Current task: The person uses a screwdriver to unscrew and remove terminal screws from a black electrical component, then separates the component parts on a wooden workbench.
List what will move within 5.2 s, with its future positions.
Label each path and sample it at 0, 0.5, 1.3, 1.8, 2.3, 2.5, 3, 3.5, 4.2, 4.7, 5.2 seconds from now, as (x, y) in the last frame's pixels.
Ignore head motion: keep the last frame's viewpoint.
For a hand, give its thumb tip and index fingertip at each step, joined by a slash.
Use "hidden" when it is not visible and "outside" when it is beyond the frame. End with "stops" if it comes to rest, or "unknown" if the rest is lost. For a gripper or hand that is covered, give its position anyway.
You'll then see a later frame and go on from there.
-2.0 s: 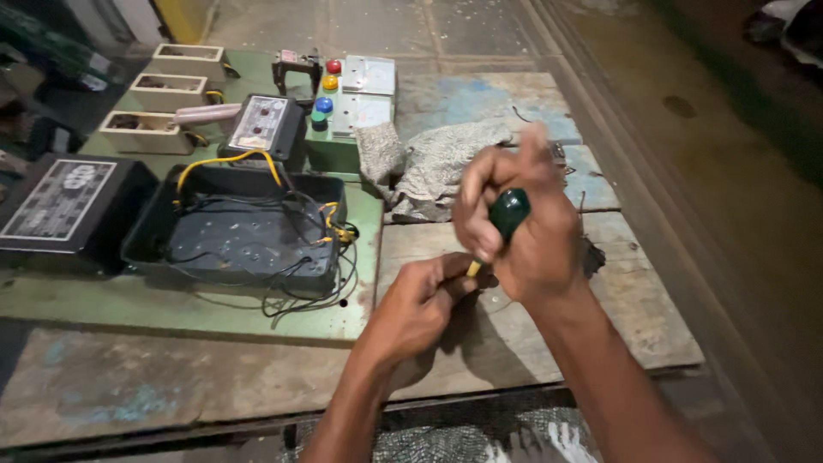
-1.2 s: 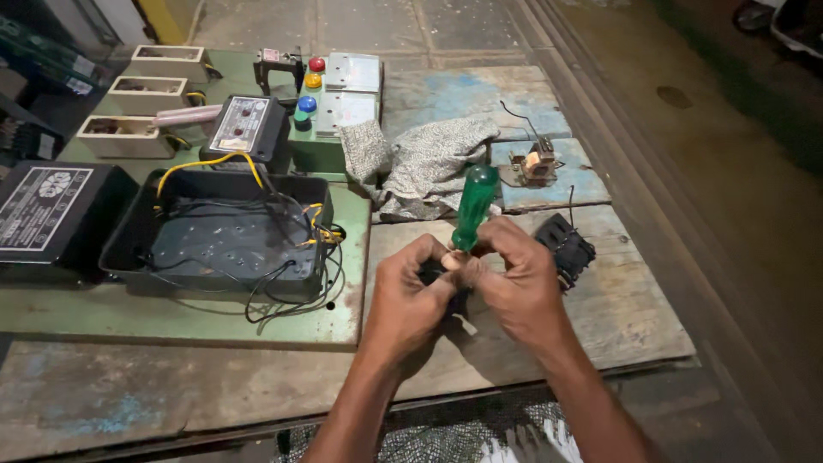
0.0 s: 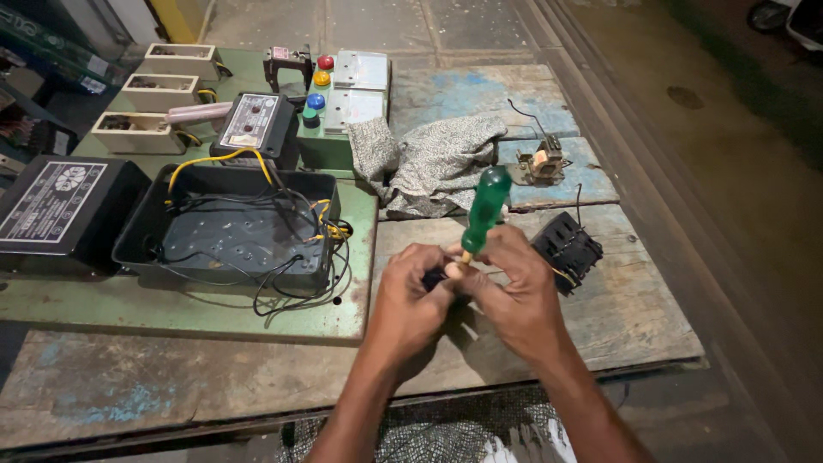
green-handled screwdriver: (473, 240) (488, 229) (478, 238) (481, 239) (484, 233) (481, 243) (488, 238) (490, 232) (520, 235) (552, 240) (565, 236)
left hand: (457, 278)/(451, 275) (424, 309)/(425, 279) (434, 308)/(441, 285) (442, 326)/(443, 283) (441, 325)/(443, 283) (441, 323)/(444, 285) (439, 322)/(443, 282) (438, 326)/(441, 280) (443, 337)/(425, 281) (444, 337)/(428, 289) (454, 327)/(448, 292)
right hand: (458, 271)/(455, 244) (463, 262)/(464, 242) (456, 268)/(457, 252) (465, 269)/(459, 237) (466, 269)/(461, 237) (459, 272)/(457, 250) (468, 270)/(463, 241) (469, 271)/(462, 239) (492, 272)/(484, 249) (514, 269)/(510, 250) (528, 260)/(526, 244)

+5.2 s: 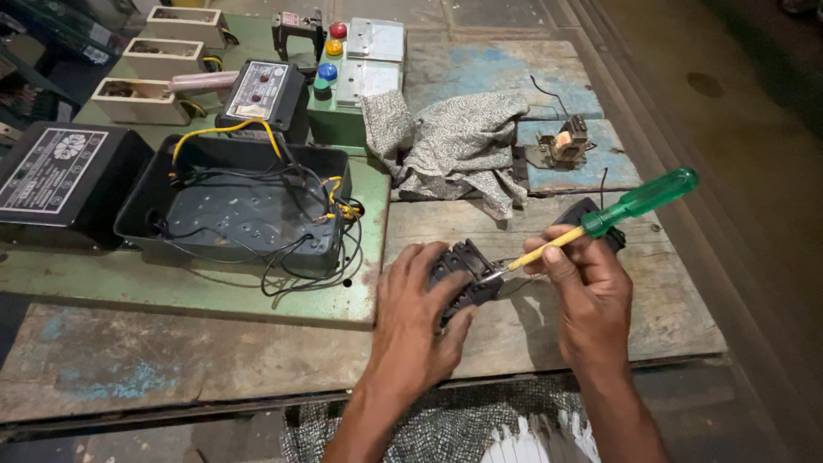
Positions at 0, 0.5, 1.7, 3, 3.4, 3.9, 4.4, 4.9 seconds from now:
green-handled screwdriver: (593, 225) (613, 220) (514, 230) (498, 228) (492, 229) (498, 231) (499, 236) (510, 244)
left hand: (470, 315)/(465, 279) (477, 307)/(477, 284) (454, 325)/(434, 265) (456, 321)/(441, 266) (455, 313)/(449, 266) (464, 288)/(466, 270) (452, 321)/(439, 255) (451, 317)/(438, 251)
right hand: (552, 249)/(549, 232) (571, 243)/(568, 225) (489, 261)/(484, 242) (469, 265)/(478, 253) (476, 267)/(463, 239) (565, 168)/(497, 159) (515, 163)/(505, 212) (541, 116)/(517, 183)

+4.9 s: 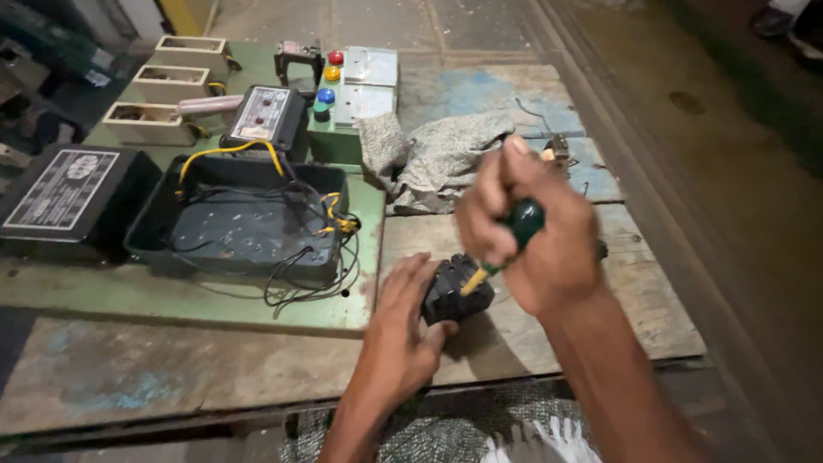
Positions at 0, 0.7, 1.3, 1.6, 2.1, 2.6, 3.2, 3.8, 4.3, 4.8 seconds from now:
green-handled screwdriver: (499, 253) (477, 248) (496, 245) (474, 238) (477, 239) (480, 246) (513, 246) (510, 243) (508, 249) (558, 238)
left hand: (447, 327)/(434, 263) (458, 282)/(470, 279) (465, 289)/(473, 278) (466, 293)/(462, 273) (466, 290)/(475, 274) (463, 287)/(455, 273) (446, 327)/(427, 253) (450, 331)/(421, 261) stops
right hand: (524, 138)/(504, 197) (551, 196)/(470, 229) (477, 268)/(470, 234) (468, 268)/(466, 255) (474, 271)/(466, 250) (462, 281)/(458, 252) (488, 277)/(475, 254) (486, 277)/(480, 248) (475, 279)/(475, 260) (519, 272)/(519, 247)

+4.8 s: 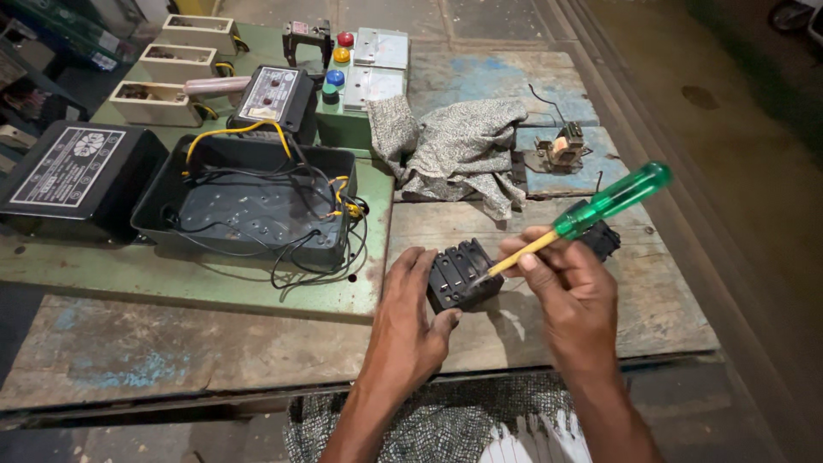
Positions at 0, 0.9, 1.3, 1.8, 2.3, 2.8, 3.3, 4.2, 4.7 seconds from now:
green-handled screwdriver: (568, 225) (497, 238) (475, 236) (478, 242) (490, 240) (480, 242) (497, 245) (496, 245) (471, 241)
left hand: (454, 317)/(427, 252) (456, 321)/(442, 261) (446, 319)/(455, 275) (443, 319)/(449, 275) (453, 317)/(432, 254) (454, 313)/(428, 250) (452, 318)/(431, 257) (449, 320)/(434, 259) (443, 286)/(461, 273)
right hand: (528, 258)/(527, 234) (479, 269)/(475, 246) (463, 273)/(455, 253) (491, 175)/(458, 190) (523, 161)/(493, 197) (503, 175)/(473, 207) (515, 164)/(490, 219) (547, 151)/(498, 202) (568, 184)/(471, 226)

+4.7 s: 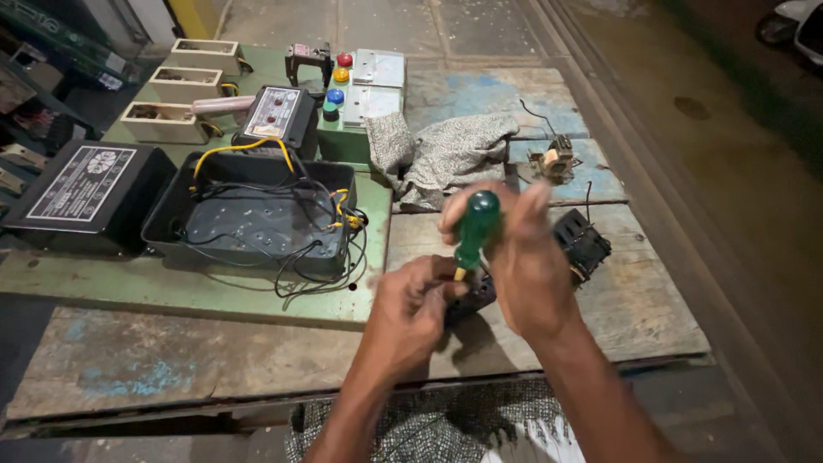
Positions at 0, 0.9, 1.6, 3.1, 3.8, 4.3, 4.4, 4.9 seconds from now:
green-handled screwdriver: (469, 247) (472, 239) (480, 247) (554, 221) (618, 209) (627, 215) (636, 216) (656, 214)
black contactor terminal block: (468, 293) (460, 296) (455, 292) (466, 285) (470, 283) (473, 272) (472, 273) (464, 273)
left hand: (444, 294)/(462, 281) (456, 296)/(461, 274) (458, 296)/(454, 276) (439, 292)/(442, 237) (469, 321)/(446, 263) (521, 307)/(516, 283) (527, 304)/(519, 279) (510, 298)/(517, 286)
right hand: (557, 192)/(470, 233) (468, 273)/(458, 248) (459, 280)/(454, 261) (515, 256)/(503, 234) (586, 234)/(582, 215) (591, 240)/(587, 224) (597, 241)/(592, 225) (626, 251)/(622, 230)

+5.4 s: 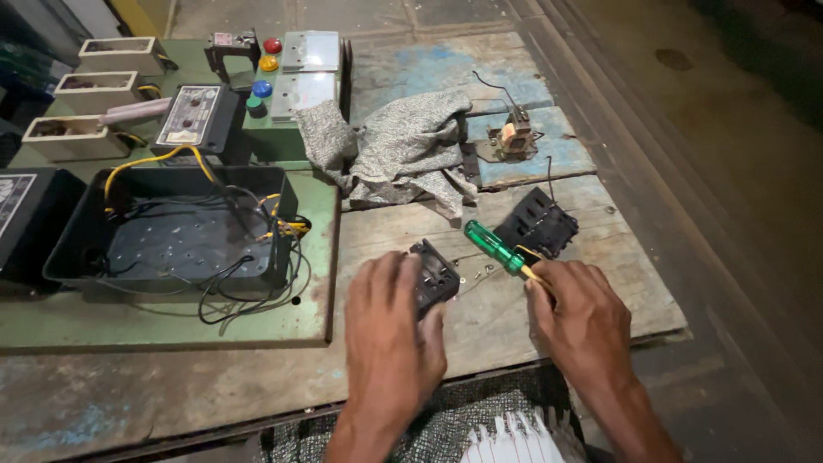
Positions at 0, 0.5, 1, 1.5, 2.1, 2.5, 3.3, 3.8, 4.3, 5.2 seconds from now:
green-handled screwdriver: (525, 270) (468, 238) (468, 238) (468, 238) (468, 238) (468, 238) (468, 238) (468, 238) (520, 271) (500, 293)
black contactor terminal block: (430, 277) (418, 282) (410, 277) (416, 285) (416, 281) (420, 279) (419, 278) (414, 278) (410, 276) (389, 264)
left hand: (434, 315)/(412, 260) (416, 331)/(381, 270) (407, 337)/(379, 273) (406, 337)/(389, 276) (401, 329)/(375, 269) (402, 330)/(381, 268) (424, 309)/(403, 257) (421, 310)/(403, 260) (408, 310)/(394, 259) (396, 289)/(371, 261)
right hand: (532, 287)/(537, 271) (506, 292)/(514, 272) (411, 300)/(412, 287) (446, 282)/(449, 260) (460, 283)/(453, 247) (457, 283)/(442, 262) (454, 282)/(441, 258) (446, 283)/(431, 260) (531, 293)/(539, 278) (525, 313)/(525, 292)

